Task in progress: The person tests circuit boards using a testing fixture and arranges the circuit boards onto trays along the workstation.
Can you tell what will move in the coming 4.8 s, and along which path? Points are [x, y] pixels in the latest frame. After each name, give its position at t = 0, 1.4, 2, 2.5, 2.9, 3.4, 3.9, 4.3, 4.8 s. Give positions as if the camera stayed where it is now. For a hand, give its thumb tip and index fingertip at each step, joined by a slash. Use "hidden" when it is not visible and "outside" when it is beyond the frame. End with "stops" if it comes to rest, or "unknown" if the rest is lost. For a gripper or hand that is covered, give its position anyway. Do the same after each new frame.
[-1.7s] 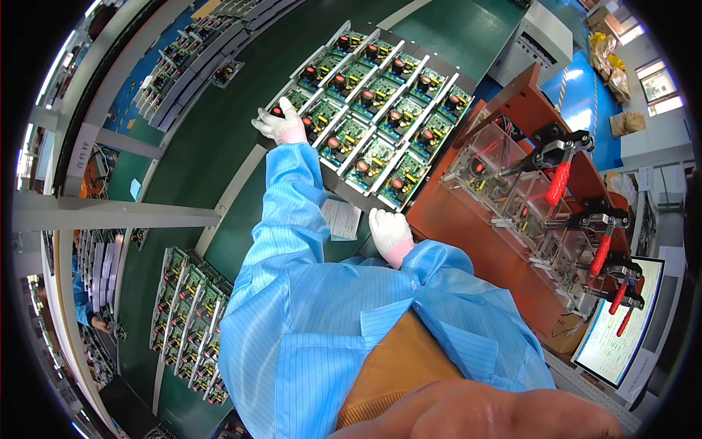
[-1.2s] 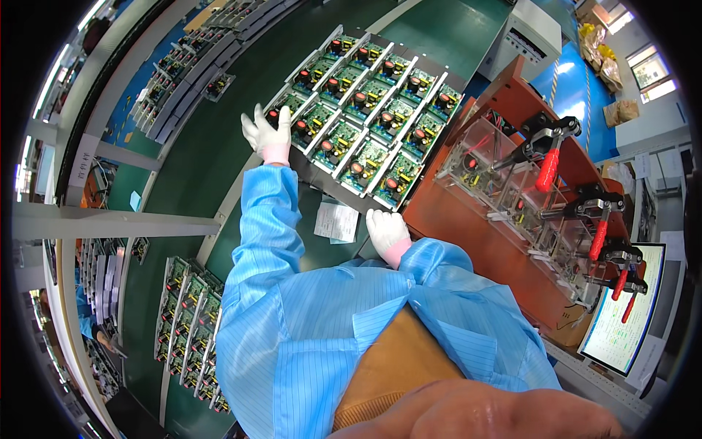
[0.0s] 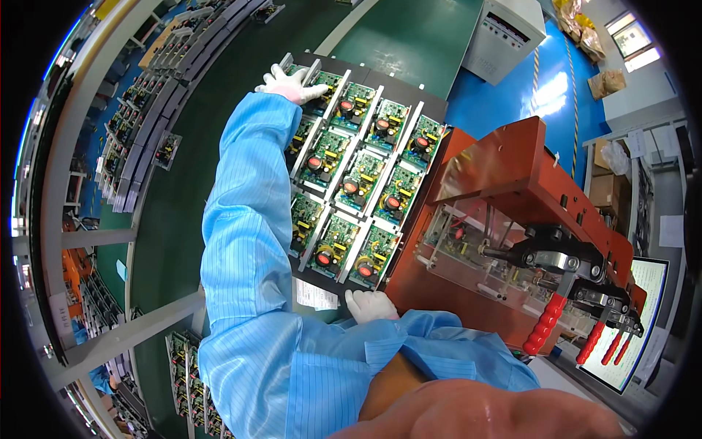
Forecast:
green circuit board with metal heat sink: hidden [227, 195] [227, 195] [227, 195] [227, 195] [232, 188] [245, 162] [246, 158] [250, 150]
green circuit board with metal heat sink: [259, 220] [259, 220] [259, 220] [262, 202] [264, 194] [272, 182] stops
green circuit board with metal heat sink: [302, 223] [294, 214] [298, 207] [305, 200] stops
green circuit board with metal heat sink: [333, 244] [334, 239] [337, 233] stops
left hand: [323, 88]/[300, 69] [356, 255]/[305, 234] [352, 246]/[298, 226] [271, 195]/[241, 203] [272, 186]/[245, 197] [227, 199]/[205, 208] [232, 165]/[212, 171] [234, 161]/[214, 168] [238, 153]/[216, 161]

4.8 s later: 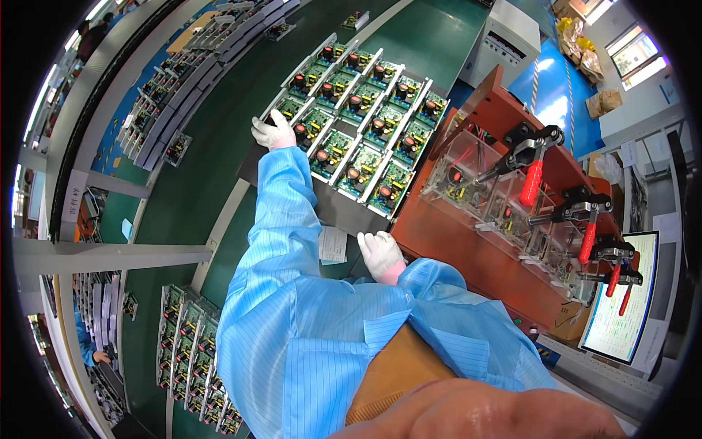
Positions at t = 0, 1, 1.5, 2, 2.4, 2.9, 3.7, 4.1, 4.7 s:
green circuit board with metal heat sink: [360, 171] [360, 158] [365, 159] [366, 153] [366, 152] [368, 154] hidden hidden hidden
green circuit board with metal heat sink: [391, 188] [391, 188] [391, 188] [398, 175] [399, 171] [401, 170] stops
green circuit board with metal heat sink: [432, 108] [432, 108] [432, 108] [432, 108] [432, 108] [432, 108] [437, 93] stops
left hand: [275, 111]/[253, 118] [362, 167]/[313, 155] [363, 181]/[328, 159] [387, 197]/[403, 172] [387, 195]/[393, 163] [394, 185]/[395, 152] [437, 112]/[440, 102] [434, 117]/[439, 103] [423, 135]/[424, 113]

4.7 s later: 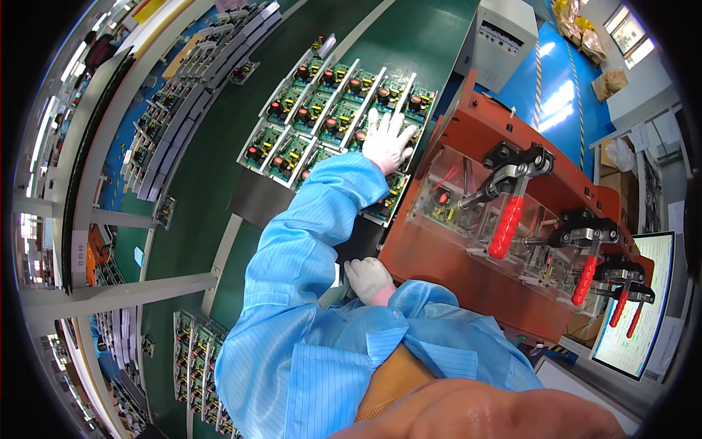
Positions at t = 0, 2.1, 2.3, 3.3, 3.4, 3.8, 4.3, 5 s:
left hand: [411, 150]/[410, 126] [323, 176]/[298, 148] [322, 175]/[297, 151] [384, 217]/[365, 184] [384, 212]/[364, 181] [386, 201]/[363, 177] [386, 201]/[362, 177] [395, 153]/[390, 127]

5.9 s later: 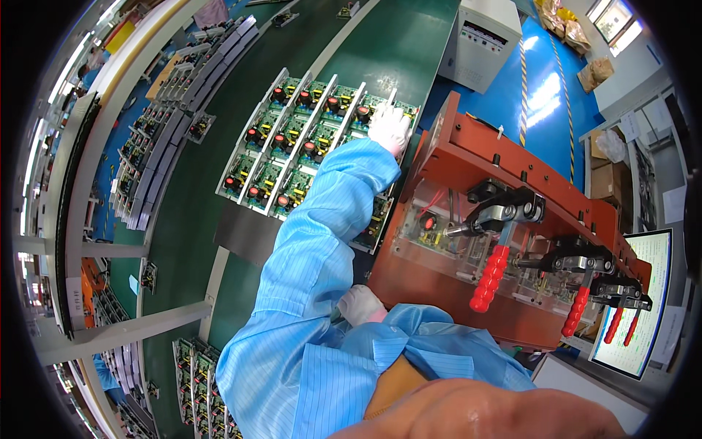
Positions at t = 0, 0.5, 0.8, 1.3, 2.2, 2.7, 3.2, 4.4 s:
left hand: [408, 131]/[405, 120] [294, 211]/[264, 201] [311, 232]/[292, 229] [318, 220]/[297, 213] [328, 218]/[317, 204] [331, 221]/[308, 206] [373, 232]/[370, 210] [248, 182]/[233, 189]

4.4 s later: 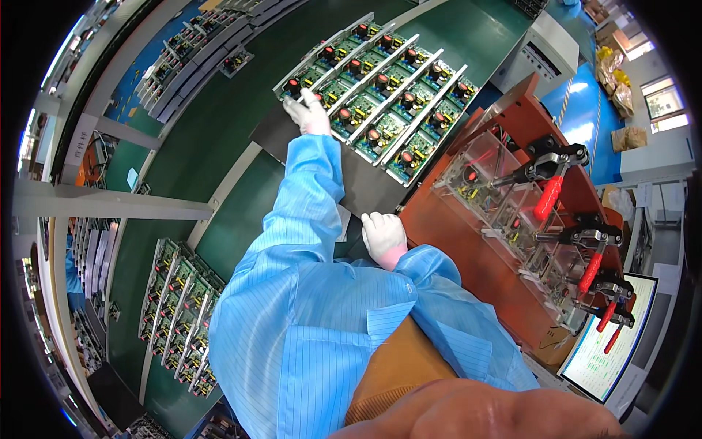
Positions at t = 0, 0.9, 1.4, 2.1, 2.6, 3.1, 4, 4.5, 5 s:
right hand: [367, 226]/[367, 215] [367, 226]/[367, 215] [368, 222]/[368, 212] [370, 218]/[373, 216] [374, 213]/[377, 206] [375, 209]/[375, 202] unknown

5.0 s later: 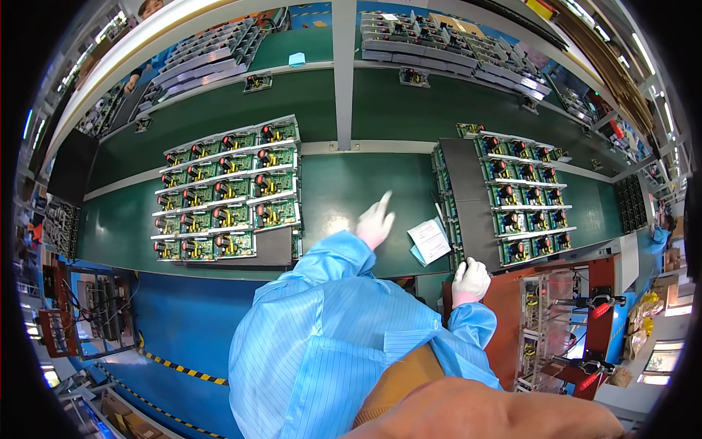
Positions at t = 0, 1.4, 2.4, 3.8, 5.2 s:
left hand: [392, 217]/[389, 194] [372, 233]/[373, 213] [489, 145]/[486, 64] [555, 228]/[567, 37] [531, 183]/[575, 89]

